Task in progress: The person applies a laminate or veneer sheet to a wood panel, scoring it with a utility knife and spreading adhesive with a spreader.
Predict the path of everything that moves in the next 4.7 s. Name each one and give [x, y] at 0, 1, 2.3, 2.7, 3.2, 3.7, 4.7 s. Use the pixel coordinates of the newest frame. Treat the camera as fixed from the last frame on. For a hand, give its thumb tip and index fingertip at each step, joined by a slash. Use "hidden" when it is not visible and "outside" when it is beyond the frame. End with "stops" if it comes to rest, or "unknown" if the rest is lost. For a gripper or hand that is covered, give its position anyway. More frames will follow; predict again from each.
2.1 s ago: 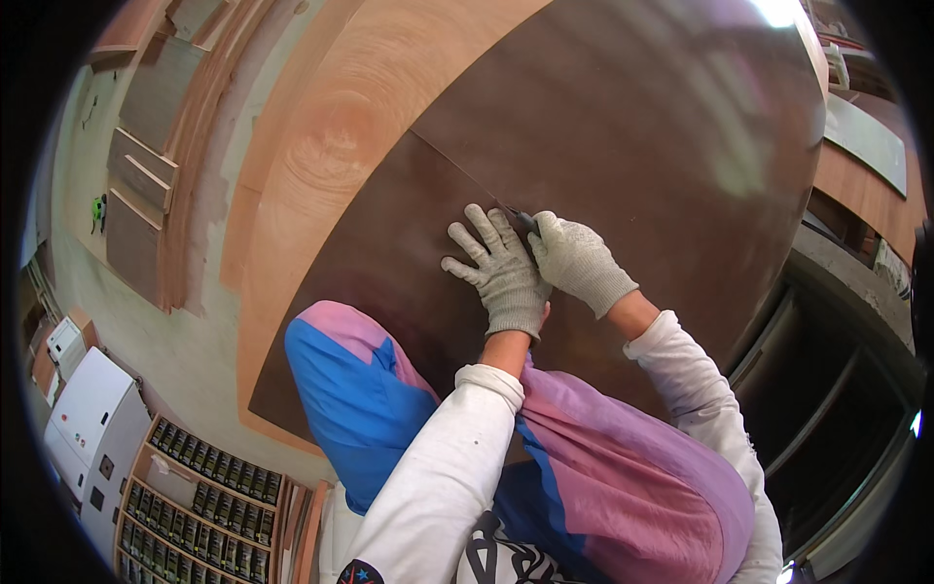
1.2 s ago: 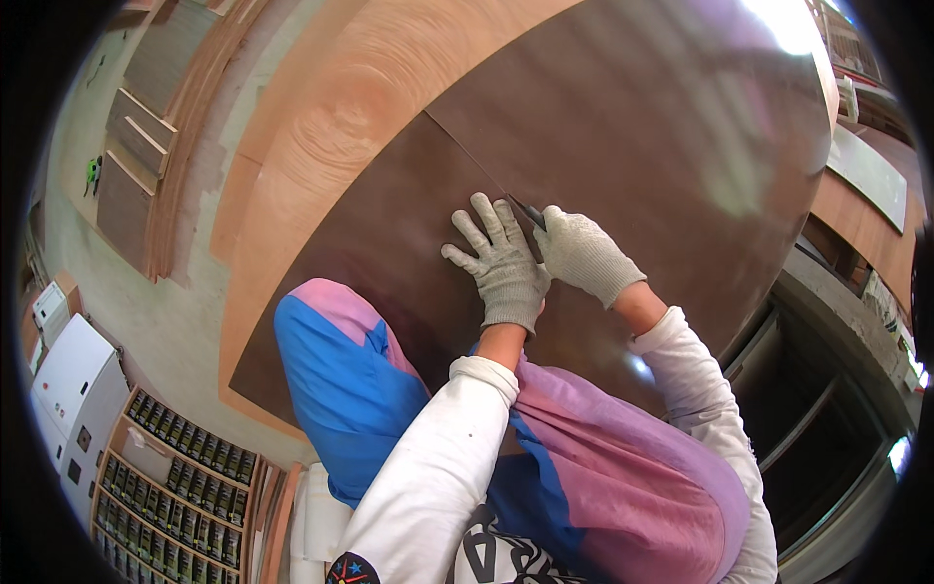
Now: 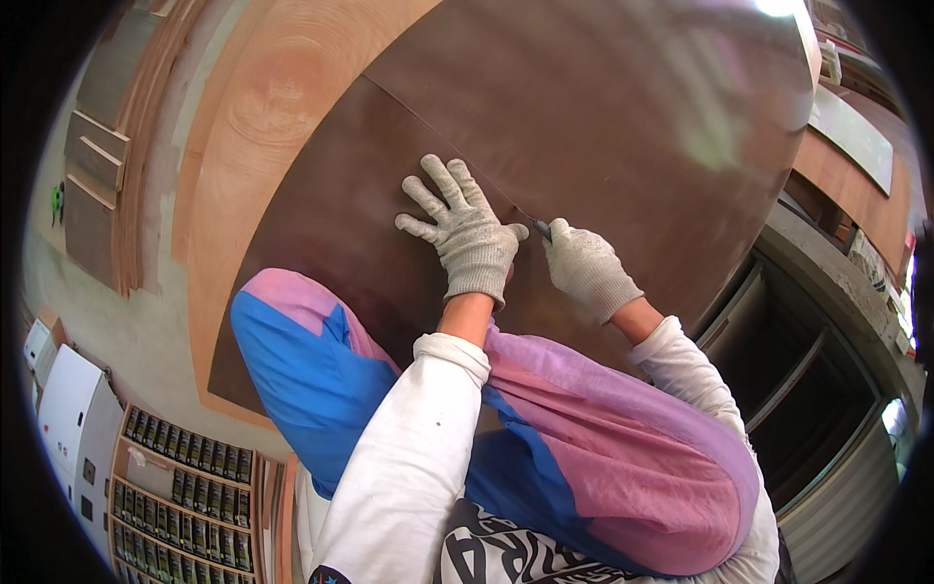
black utility knife: [540, 228] [557, 248] [436, 98] [402, 76] [378, 81] [410, 55] [496, 183]
large dark brown laminate sheet: [584, 161] [584, 161] [584, 161] [584, 161] [622, 95] [640, 115] [592, 131]
right hand: [553, 246]/[565, 246] [563, 261]/[567, 251] [446, 108]/[441, 95] [438, 81]/[423, 70] [388, 74]/[378, 64] [449, 71]/[431, 57] [510, 211]/[502, 166]

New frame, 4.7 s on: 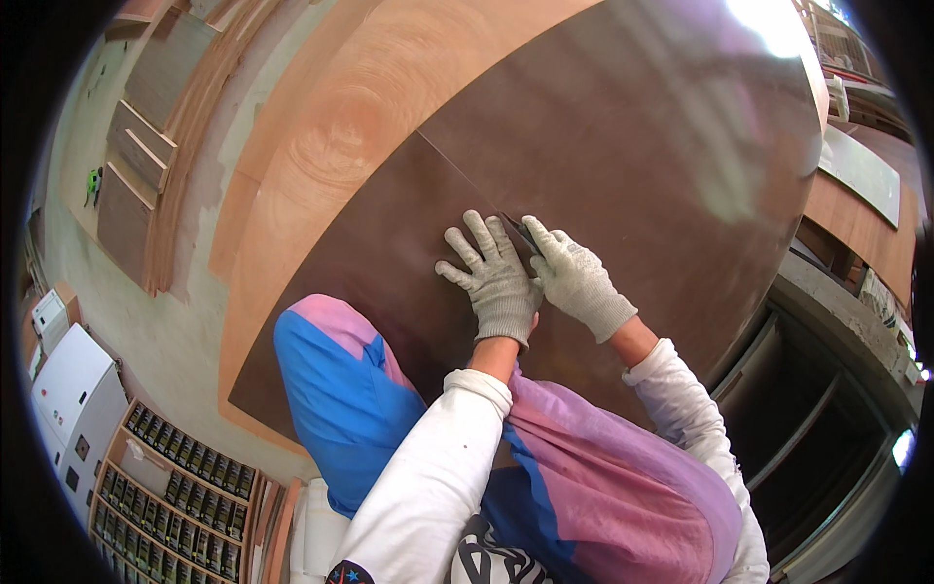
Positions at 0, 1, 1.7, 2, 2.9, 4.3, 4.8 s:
black utility knife: [527, 238] [524, 236] [536, 250] [552, 267] [573, 290] [566, 331] [620, 360]
left hand: [530, 267]/[487, 219] [528, 272]/[490, 222] [543, 271]/[485, 218] [545, 283]/[487, 219] [550, 285]/[487, 213] [475, 283]/[436, 225] [414, 295]/[386, 250]
right hand: [538, 264]/[533, 223] [536, 260]/[542, 247] [551, 278]/[562, 269] [567, 289]/[574, 284] [580, 305]/[580, 289] [571, 324]/[563, 319] [633, 359]/[617, 334]

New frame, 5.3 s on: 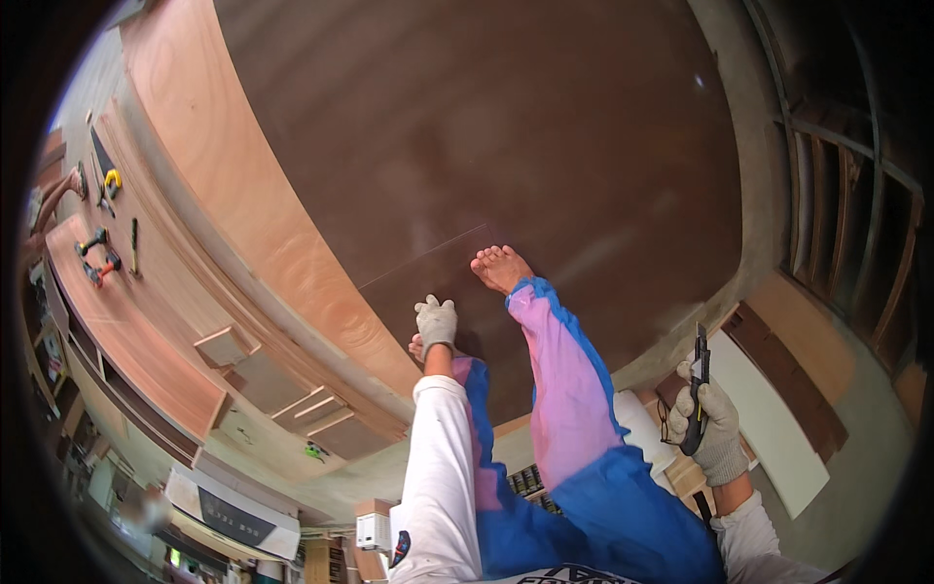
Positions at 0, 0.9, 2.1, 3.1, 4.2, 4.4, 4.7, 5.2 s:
black utility knife: [698, 388] [485, 331] [459, 329] [457, 299] [453, 267] [446, 260] [444, 252] [445, 249]
left hand: [453, 306]/[438, 304] [407, 452]/[369, 418] [336, 433]/[327, 401] [286, 234]/[288, 194] [383, 142]/[379, 97] [382, 142]/[377, 97] unknown
right hand: [712, 385]/[687, 370] [464, 343]/[467, 340] [436, 340]/[440, 342] [447, 311]/[449, 316] [436, 273]/[444, 273] [430, 263]/[451, 263] [425, 259]/[456, 256] [425, 258]/[458, 254]

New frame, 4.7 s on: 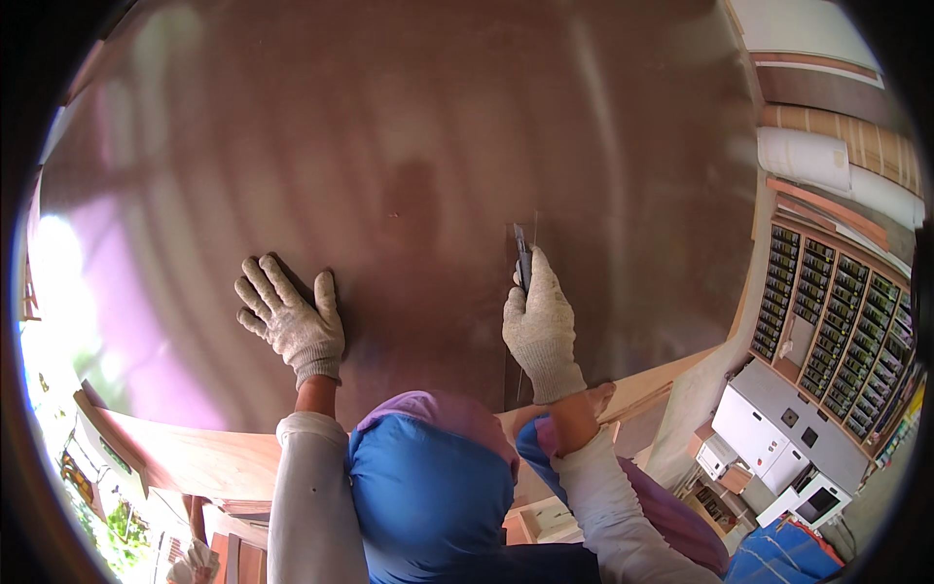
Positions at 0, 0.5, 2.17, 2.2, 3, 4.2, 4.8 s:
black utility knife: [524, 261] [520, 258] [519, 255] [519, 256] [514, 254] [516, 263] [516, 281]
right hand: [516, 293]/[538, 250] [514, 293]/[538, 246] [517, 289]/[540, 242] [517, 289]/[540, 241] [518, 285]/[538, 237] [514, 298]/[535, 251] [516, 313]/[536, 267]

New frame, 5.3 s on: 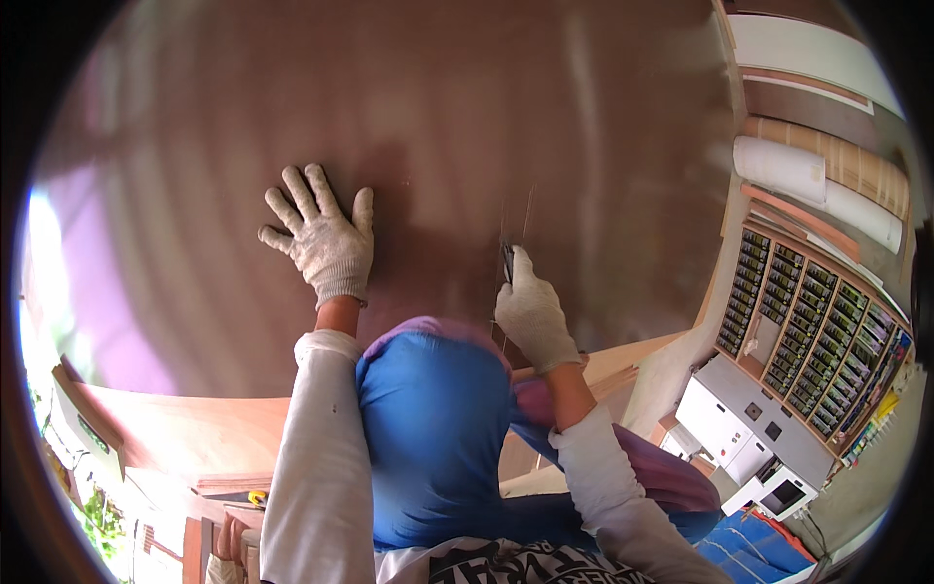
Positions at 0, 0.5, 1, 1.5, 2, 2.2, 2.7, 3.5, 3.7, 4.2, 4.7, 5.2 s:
black utility knife: [508, 264] [516, 234] [513, 235] [509, 230] [510, 230] [511, 230] [512, 224] [508, 230] [508, 231] [509, 223] [508, 250] [504, 289]
right hand: [512, 288]/[525, 249] [512, 257]/[525, 220] [506, 254]/[527, 222] [504, 251]/[524, 218] [502, 251]/[524, 218] [505, 250]/[526, 217] [520, 244]/[527, 212] [501, 256]/[522, 218] [501, 255]/[522, 218] [512, 245]/[526, 212] [509, 275]/[523, 243] [508, 312]/[520, 278]

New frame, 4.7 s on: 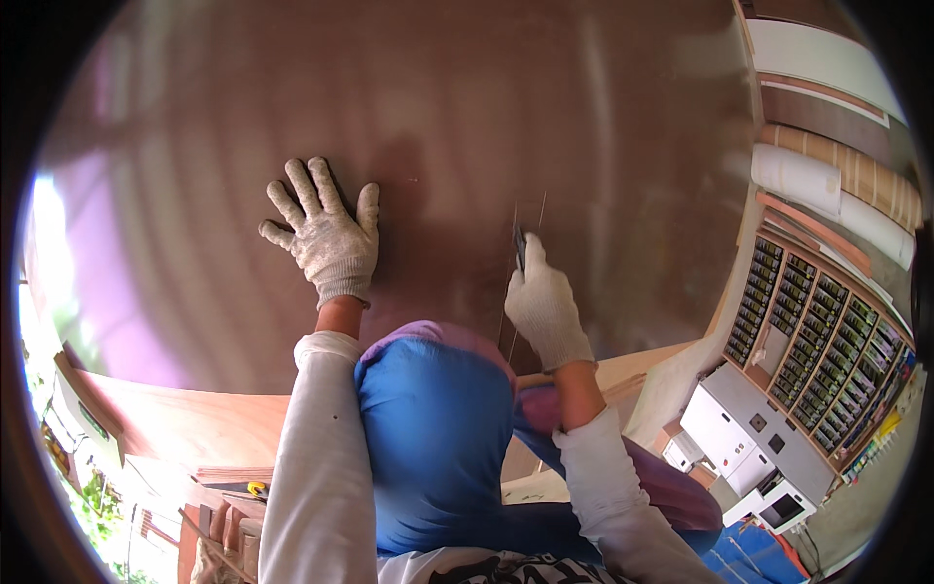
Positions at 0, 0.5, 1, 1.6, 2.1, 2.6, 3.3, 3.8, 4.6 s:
black utility knife: [520, 251] [514, 292] [581, 349] [652, 386] [648, 362] [646, 346] [642, 320] [632, 353] [645, 367]
left hand: [368, 188]/[312, 161] [367, 184]/[312, 157] [369, 179]/[313, 151] [461, 141]/[451, 110] [607, 266]/[622, 214] [654, 256]/[673, 217] [680, 280]/[705, 252] [684, 272]/[699, 234] [731, 248]/[743, 228]
right hand: [520, 278]/[536, 244] [518, 316]/[531, 281] [589, 364]/[592, 351] [659, 381]/[658, 375] [643, 360]/[646, 356] [637, 342]/[638, 337] [643, 318]/[637, 310] [621, 353]/[620, 350] [646, 369]/[634, 362]

